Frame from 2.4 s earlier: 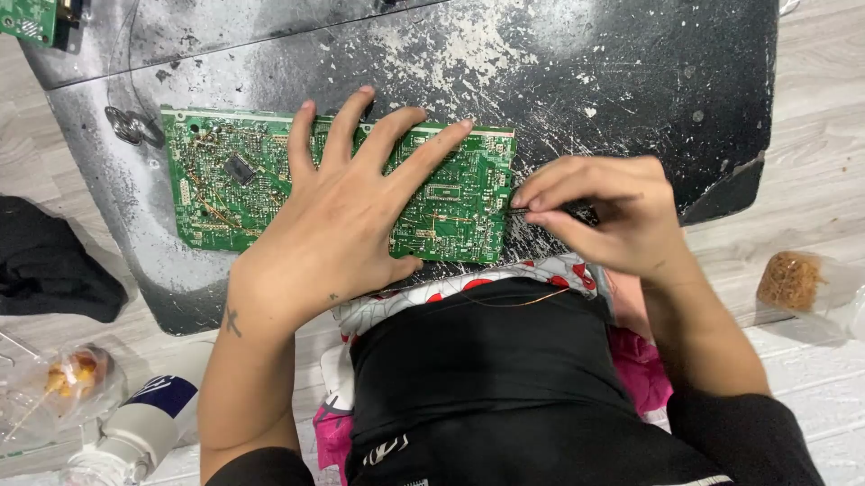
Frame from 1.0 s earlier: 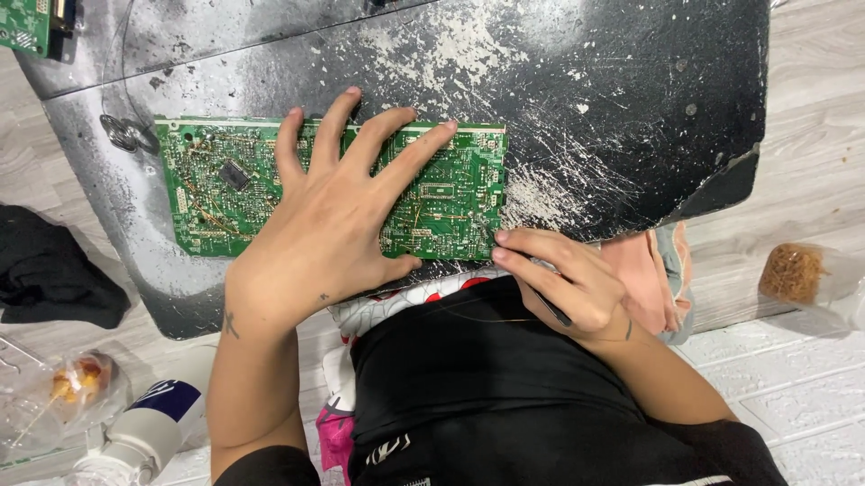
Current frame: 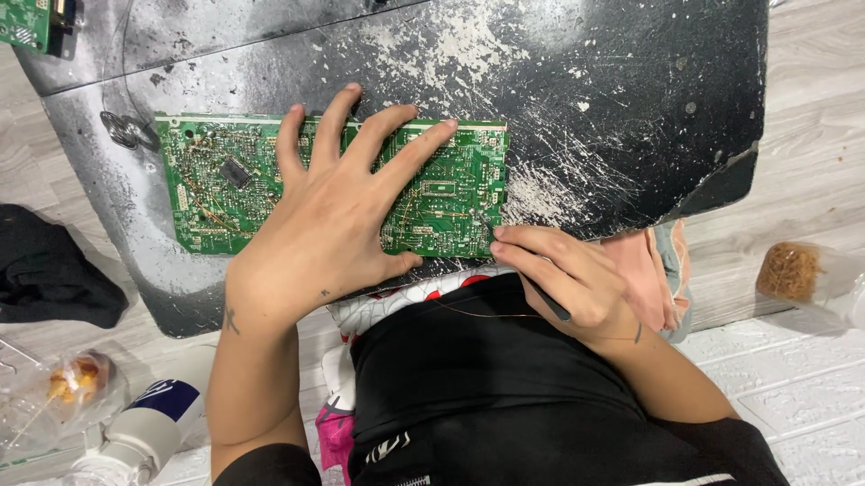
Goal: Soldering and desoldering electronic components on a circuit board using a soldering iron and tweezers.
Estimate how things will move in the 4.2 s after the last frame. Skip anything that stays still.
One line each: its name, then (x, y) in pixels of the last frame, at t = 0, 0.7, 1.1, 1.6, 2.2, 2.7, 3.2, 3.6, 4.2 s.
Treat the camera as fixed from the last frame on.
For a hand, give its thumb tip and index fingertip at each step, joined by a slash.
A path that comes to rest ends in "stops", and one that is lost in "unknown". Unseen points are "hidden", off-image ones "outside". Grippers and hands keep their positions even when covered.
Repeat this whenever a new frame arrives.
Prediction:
long green circuit board: (334, 188) (333, 188) (332, 188) (333, 189) (338, 218) (330, 218) (326, 219) (323, 218) (322, 230)
black tweezers: (535, 283) (533, 281) (535, 282) (553, 275) (574, 201) (560, 187) (554, 173) (556, 167) (570, 183)
thin copper wire: (511, 315) (498, 309) (495, 309) (494, 317) (515, 305) (511, 313) (512, 304) (510, 305) (516, 343)
left hand: (415, 264)/(446, 126) (414, 268)/(444, 128) (414, 267)/(444, 129) (412, 266)/(443, 130) (438, 269)/(430, 135) (430, 263)/(426, 143) (429, 262)/(426, 145) (426, 260)/(429, 146) (434, 258)/(422, 172)
right hand: (515, 253)/(495, 246) (513, 252)/(491, 243) (517, 252)/(496, 247) (511, 248)/(505, 243) (532, 199)/(519, 198) (517, 190)/(508, 190) (509, 184)/(498, 184) (512, 181)/(505, 178) (538, 200)/(527, 193)

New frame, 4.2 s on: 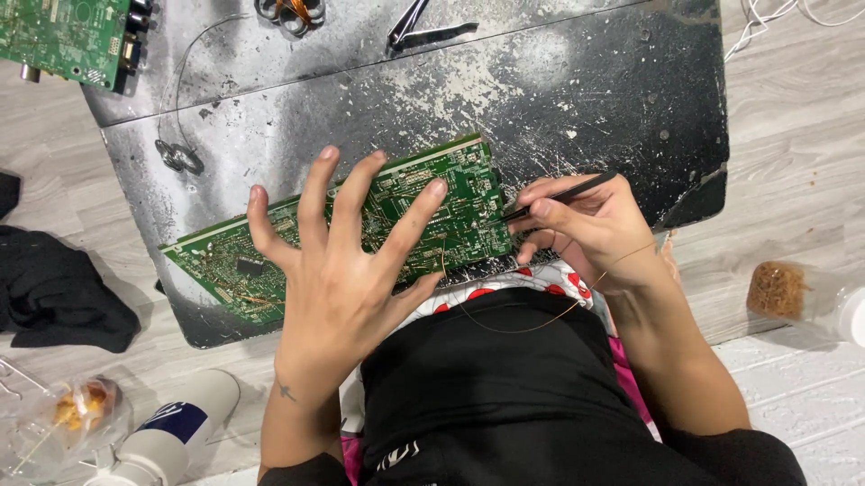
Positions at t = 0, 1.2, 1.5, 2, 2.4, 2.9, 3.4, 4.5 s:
long green circuit board: (351, 235) (353, 235) (353, 235) (353, 233) (352, 232) (358, 236) (352, 221) (370, 224)
black tweezers: (561, 196) (564, 246) (545, 258) (567, 242) (557, 250) (529, 259) (581, 220) (601, 255)
thin copper wire: (520, 331) (508, 347) (503, 348) (511, 339) (508, 334) (504, 321) (553, 335) (558, 357)
left hand: (445, 261)/(438, 184) (442, 271)/(446, 177) (446, 268)/(451, 176) (446, 268)/(446, 168) (448, 264)/(446, 168) (450, 261)/(441, 149) (430, 281)/(456, 185) (447, 273)/(446, 233)
right hand: (534, 211)/(525, 205) (510, 227)/(519, 228) (509, 249)/(501, 245) (529, 224)/(527, 221) (514, 224)/(511, 216) (502, 253)/(479, 238) (545, 226)/(545, 222) (536, 267)/(532, 268)

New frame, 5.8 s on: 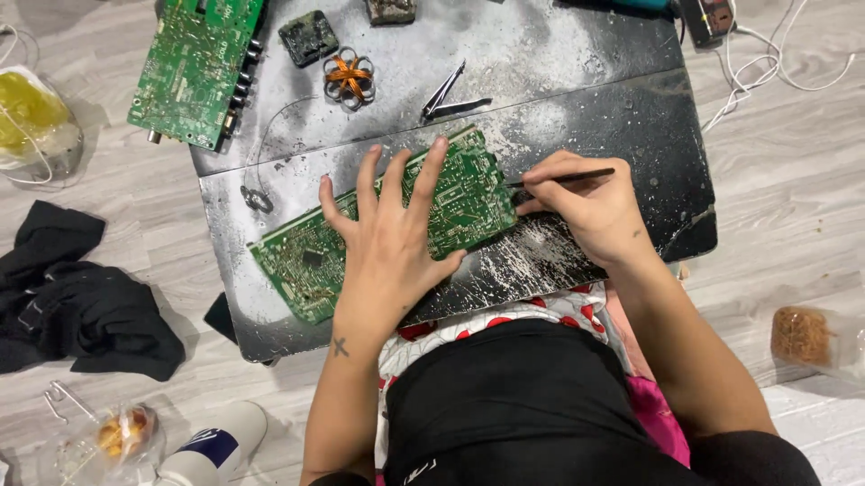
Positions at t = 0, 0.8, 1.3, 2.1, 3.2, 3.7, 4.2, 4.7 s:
long green circuit board: (388, 224) (386, 214) (388, 217) (384, 222) (380, 215) (379, 210) (378, 210) (367, 212)
black tweezers: (561, 178) (560, 161) stops
left hand: (464, 259)/(441, 145) (452, 291)/(468, 146) (448, 288)/(460, 149) (438, 301)/(466, 170) (448, 301)/(474, 199) (471, 258)/(464, 235) (437, 251)/(435, 226) (418, 282)/(416, 265)
right hand: (528, 183)/(526, 186) (555, 315)/(507, 180) (687, 71)/(648, 102) (685, 47)/(645, 60) (681, 42)/(661, 39) (604, 188)/(593, 147) (483, 244)/(475, 223) (480, 249)/(476, 240)

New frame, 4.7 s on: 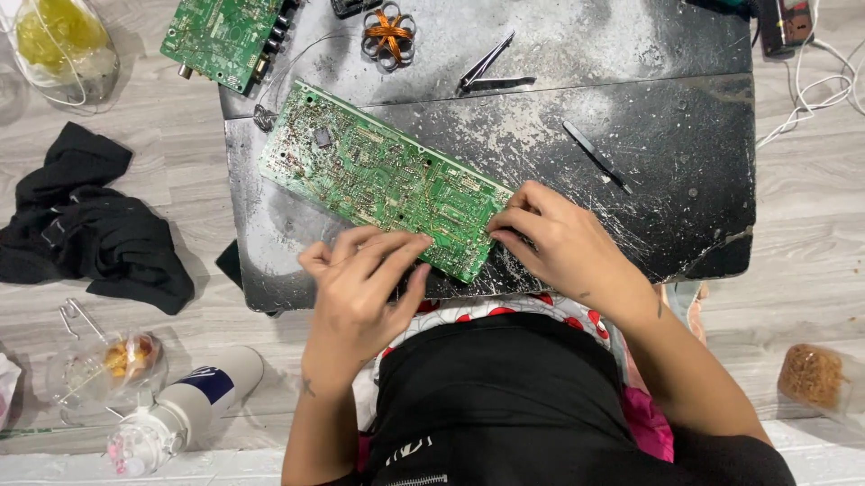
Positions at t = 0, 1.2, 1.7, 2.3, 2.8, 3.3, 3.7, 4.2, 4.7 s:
long green circuit board: (387, 180) (370, 185) (370, 184) (368, 185) (370, 188) (387, 186) (393, 185) (405, 177) (405, 177)
black tweezers: (596, 155) (596, 155) (596, 155) (596, 155) (596, 155) (595, 154) (600, 152) (622, 150) (626, 148)
left hand: (427, 260)/(428, 242) (444, 286)/(436, 277) (444, 283)/(436, 278) (443, 284)/(435, 278) (445, 286)/(438, 278) (475, 251)/(463, 217) (512, 208)/(516, 184) (477, 133)/(478, 101) (360, 152)/(361, 144)
right hand: (496, 236)/(494, 225) (490, 243)/(488, 235) (480, 244)/(485, 240) (476, 243)/(481, 239) (499, 240)/(501, 222) (592, 177)/(598, 146) (618, 166)/(612, 140) (665, 159)/(633, 140) (648, 139)/(654, 137)

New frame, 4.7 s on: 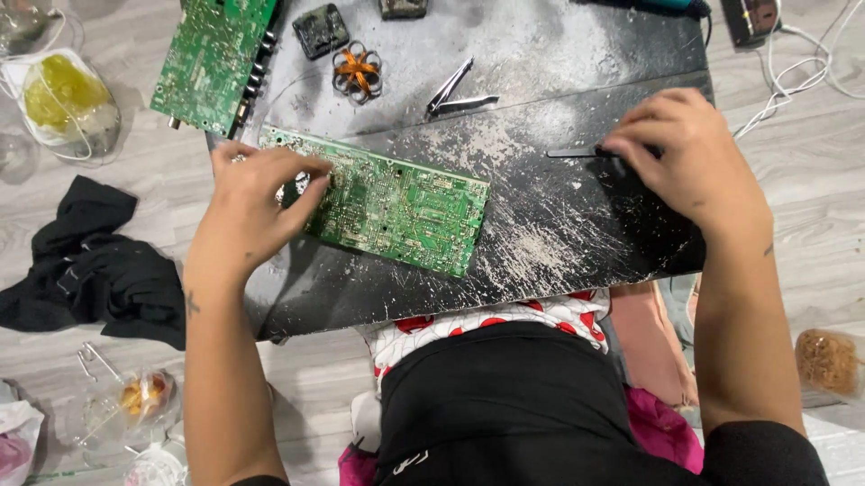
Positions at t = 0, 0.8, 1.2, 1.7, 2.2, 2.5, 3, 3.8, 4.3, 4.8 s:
long green circuit board: (374, 201) (351, 203) (365, 205) (391, 232) stops
teal soldering iron: (642, 4) outside outside (611, 68) (629, 166) (617, 182) (603, 187) stops
thin copper wire: hidden hidden hidden hidden hidden (436, 207) (432, 202) (420, 219) stops
left hand: (328, 183)/(330, 175) (252, 215)/(223, 173) (267, 223)/(237, 187) (296, 265)/(254, 231) (464, 231)/(471, 201) (484, 184)/(480, 176) (470, 168)/(453, 177) (459, 171)/(442, 174) stops
right hand: (606, 143)/(612, 141) (602, 10)/outside outside (685, 5)/outside (654, 146)/(677, 145) (642, 162)/(664, 165) (631, 168)/(657, 168) stops

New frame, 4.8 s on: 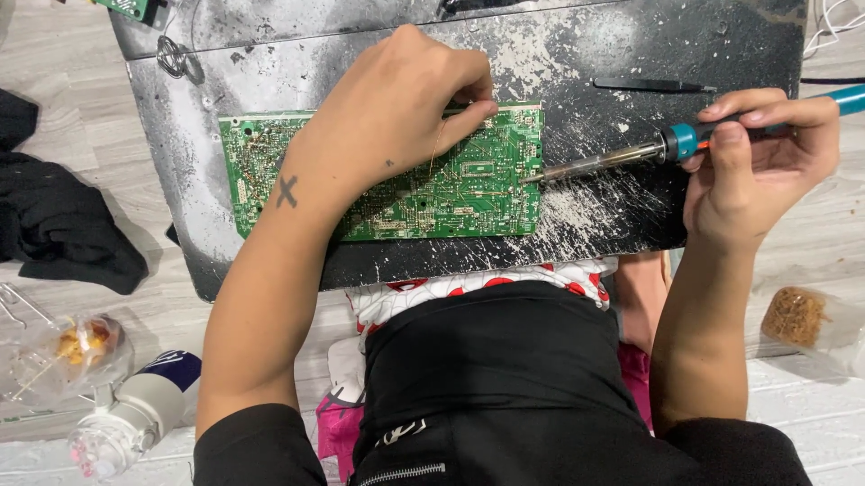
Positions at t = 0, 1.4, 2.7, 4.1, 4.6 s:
left hand: (486, 102)/(463, 105) (464, 102)/(457, 111) stops

